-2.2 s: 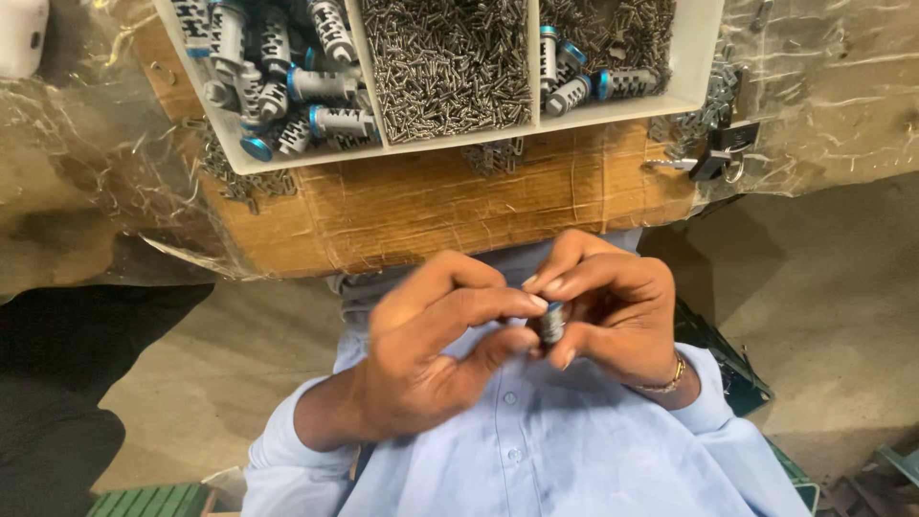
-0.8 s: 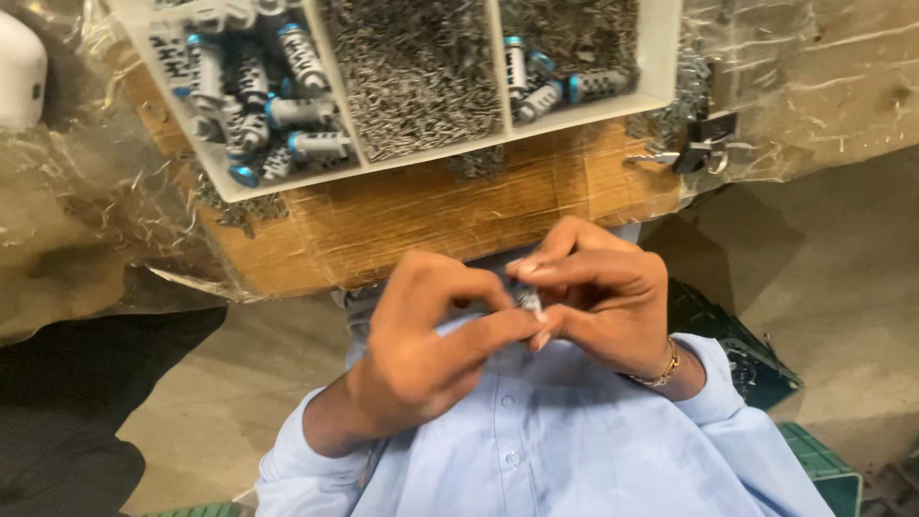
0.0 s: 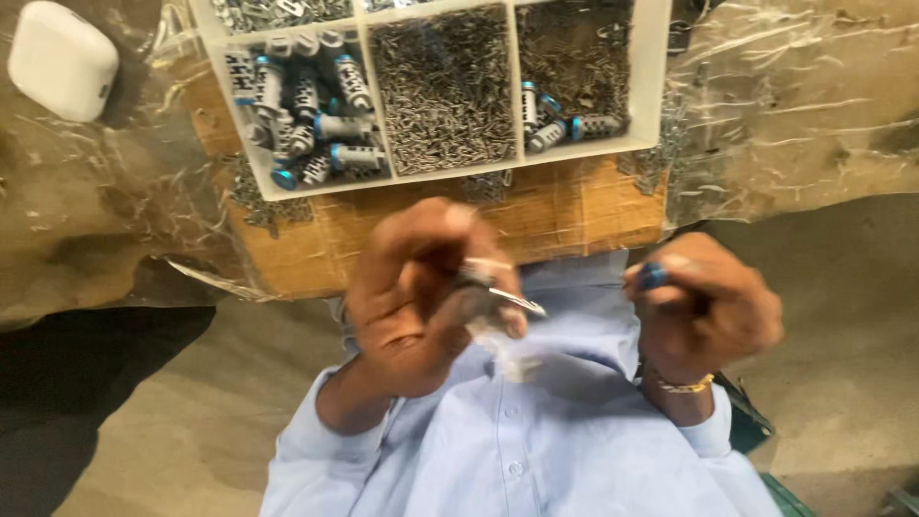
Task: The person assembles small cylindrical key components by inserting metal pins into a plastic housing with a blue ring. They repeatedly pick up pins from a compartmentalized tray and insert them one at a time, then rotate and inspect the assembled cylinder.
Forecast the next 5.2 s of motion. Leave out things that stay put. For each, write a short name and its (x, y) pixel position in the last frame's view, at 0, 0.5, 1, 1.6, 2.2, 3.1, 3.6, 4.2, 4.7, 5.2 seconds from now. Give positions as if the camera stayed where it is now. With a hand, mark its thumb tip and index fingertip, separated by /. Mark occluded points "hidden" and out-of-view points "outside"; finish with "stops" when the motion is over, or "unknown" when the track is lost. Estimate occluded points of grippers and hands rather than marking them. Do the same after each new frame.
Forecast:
grey lock cylinder with blue ring: (653, 277) (473, 305) (408, 259) (408, 265) (410, 255) (408, 256) (468, 335) (401, 380) (395, 378) (537, 195)
black-headed keys on a ring: (488, 299) (349, 316) (379, 294) (383, 309) (402, 293) (352, 290) (414, 370) (326, 408) (404, 307) (525, 148)
left hand: (519, 303)/(512, 253) (383, 308)/(349, 288) (392, 291)/(373, 285) (393, 316)/(379, 306) (412, 278)/(407, 280) (382, 282)/(372, 269) (446, 351)/(434, 347) (378, 379)/(370, 381) (387, 372)/(379, 367) (281, 179)/(97, 83)
right hand: (660, 281)/(674, 257) (460, 309)/(469, 297) (419, 264)/(402, 253) (424, 272)/(407, 258) (428, 265)/(412, 249) (428, 254)/(409, 245) (449, 348)/(470, 316) (382, 390)/(392, 370) (402, 378)/(400, 359) (547, 179)/(570, 107)

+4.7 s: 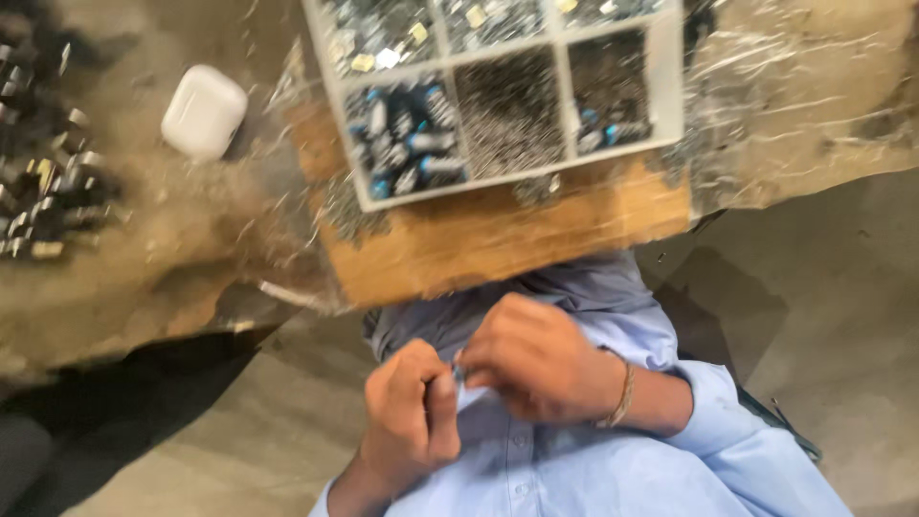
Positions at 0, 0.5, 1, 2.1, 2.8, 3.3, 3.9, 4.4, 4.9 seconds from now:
grey lock cylinder with blue ring: (467, 373) (587, 189) outside outside outside outside hidden hidden hidden
grey lock cylinder with blue ring: hidden (570, 121) (615, 52) (562, 96) (556, 99) (564, 74) (562, 103) (567, 69) (563, 86)
black-headed keys on a ring: (480, 297) (583, 146) outside stops
left hand: (451, 377)/(441, 375) (493, 119)/(413, 57) (508, 126)/(493, 116) (543, 112)/(533, 92) (533, 130)/(534, 107) (534, 103)/(522, 88) (535, 107)/(522, 93) (519, 116)/(505, 81) (542, 103)/(532, 94)
right hand: (471, 375)/(471, 353) (591, 178)/(606, 118) (613, 84)/(613, 5) (560, 123)/(576, 78) (550, 124)/(568, 90) (557, 107)/(574, 49) (553, 131)/(583, 83) (559, 101)/(579, 46) (557, 112)/(577, 62)

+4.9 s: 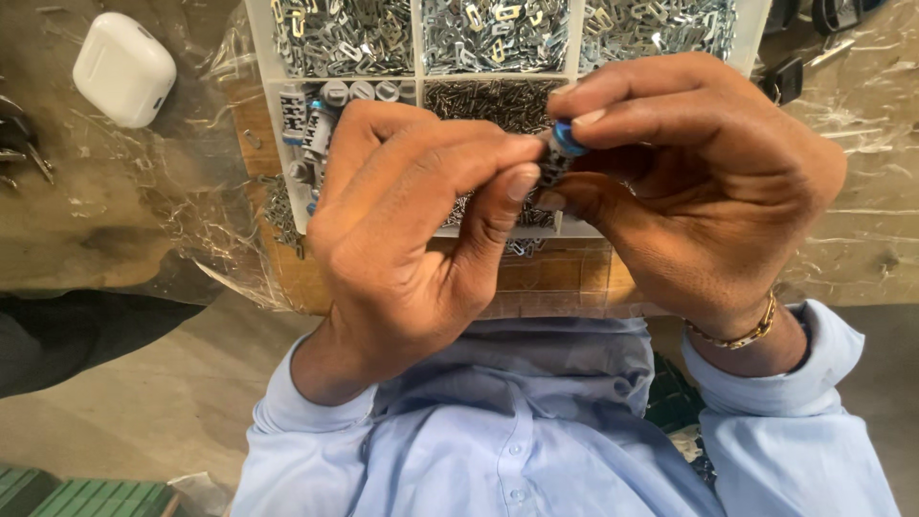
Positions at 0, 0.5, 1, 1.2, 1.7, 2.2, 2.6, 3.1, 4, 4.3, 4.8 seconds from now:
grey lock cylinder with blue ring: (559, 151) (571, 128) (561, 149) (558, 158) (547, 172) (561, 135) (560, 160) (548, 170) (562, 145) (565, 139) (570, 135)
left hand: (525, 166)/(513, 155) (514, 159)/(497, 140) (533, 168)/(516, 156) (533, 169)/(509, 164) (523, 184)/(504, 172) (533, 154)/(504, 149) (548, 177)/(519, 174) (542, 186)/(516, 173) (523, 162)/(506, 158) (503, 159)/(496, 138) (526, 167)/(499, 163)
right hand: (550, 171)/(588, 118) (560, 155)/(601, 86) (551, 168)/(587, 115) (550, 174)/(586, 122) (547, 184)/(566, 161) (557, 152)/(589, 95) (547, 184)/(588, 138) (536, 189)/(567, 158) (550, 167)/(590, 109) (552, 167)/(595, 100) (551, 157)/(601, 86)

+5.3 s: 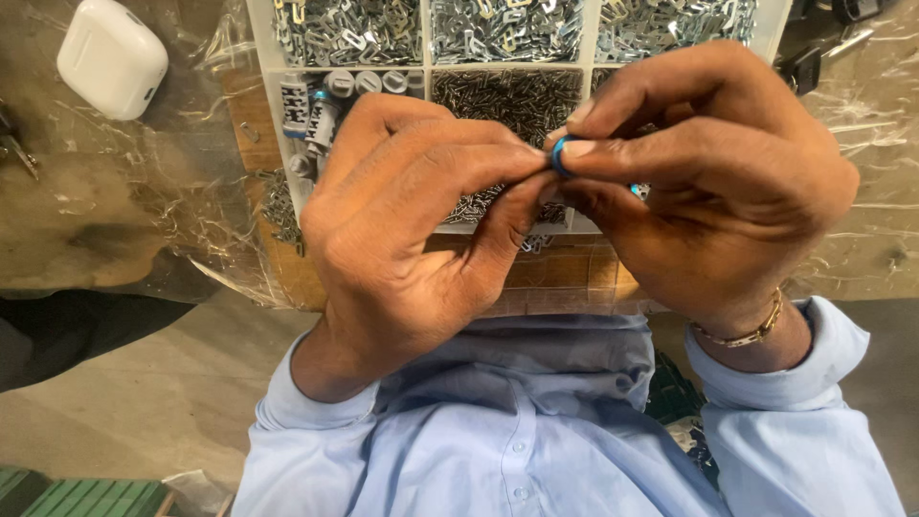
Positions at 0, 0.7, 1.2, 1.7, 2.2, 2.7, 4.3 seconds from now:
grey lock cylinder with blue ring: (561, 159) (593, 117) (576, 149) (574, 152) (566, 157) (558, 154) (601, 368)
left hand: (545, 175)/(526, 159) (534, 157)/(509, 141) (543, 162)/(528, 143) (522, 173)/(512, 174) (515, 174)/(498, 186) (534, 178)/(493, 161) (859, 140)/(907, 125)
right hand: (546, 178)/(582, 147) (573, 155)/(627, 76) (563, 172)/(613, 125) (554, 176)/(609, 123) (552, 177)/(606, 141) (556, 164)/(582, 111) (588, 387)/(615, 357)

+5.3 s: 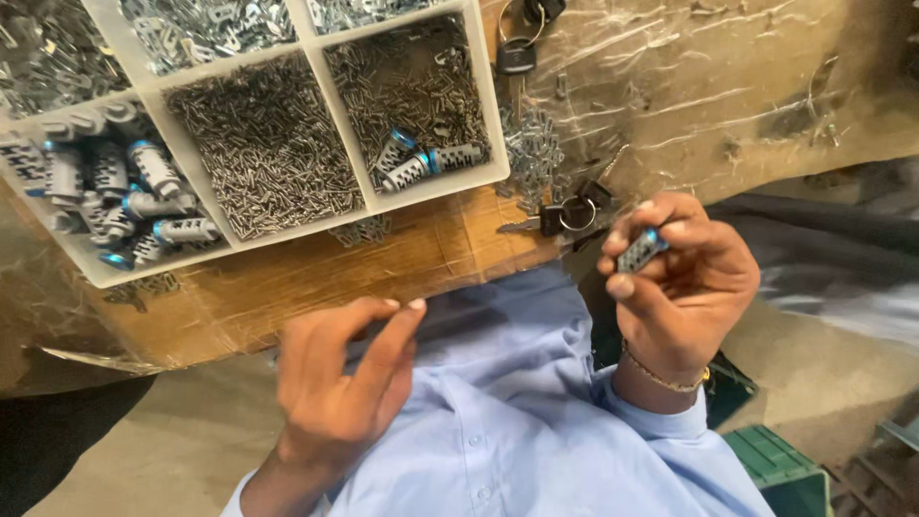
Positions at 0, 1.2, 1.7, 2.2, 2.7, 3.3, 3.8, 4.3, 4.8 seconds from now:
grey lock cylinder with blue ring: (640, 251) (460, 340) (486, 338) (554, 323) (538, 333) (494, 336) (475, 349) (529, 332) hidden
left hand: (399, 308)/(409, 286) (360, 336)/(365, 321) (459, 346)/(467, 329) (501, 285)/(503, 247) (451, 295)/(446, 243) (470, 336)/(469, 325) (447, 374)/(451, 353) (459, 294)/(469, 262) (427, 391)/(422, 366)
right hand: (606, 281)/(657, 239) (458, 367)/(465, 320) (480, 359)/(487, 309) (547, 355)/(556, 303) (532, 360)/(539, 308) (489, 360)/(502, 311) (464, 378)/(468, 335) (521, 362)/(532, 306) (459, 382)/(460, 340)

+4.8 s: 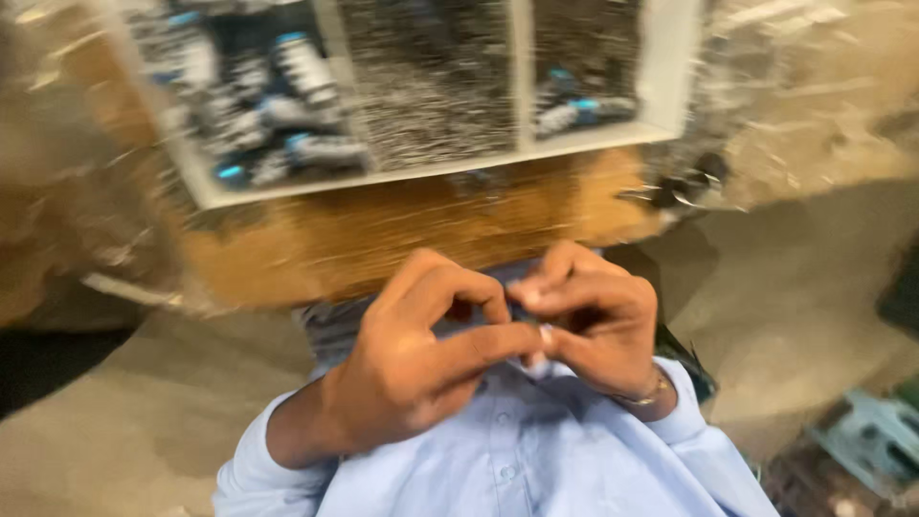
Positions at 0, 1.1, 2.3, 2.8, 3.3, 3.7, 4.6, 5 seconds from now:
grey lock cylinder with blue ring: hidden (508, 300) (535, 296) (520, 310) (548, 304) (543, 297) (500, 359) (533, 315)
left hand: (505, 357)/(515, 330) (485, 332)/(510, 307) (447, 308)/(448, 278) (489, 350)/(510, 324) (482, 268)/(460, 224) (441, 300)/(449, 288) (491, 357)/(492, 320) (436, 277)/(445, 258)
right hand: (525, 351)/(533, 308) (511, 342)/(514, 287) (531, 327)/(538, 271) (518, 341)/(520, 291) (552, 340)/(552, 279) (540, 331)/(546, 268) (517, 380)/(510, 328) (535, 345)/(538, 289)

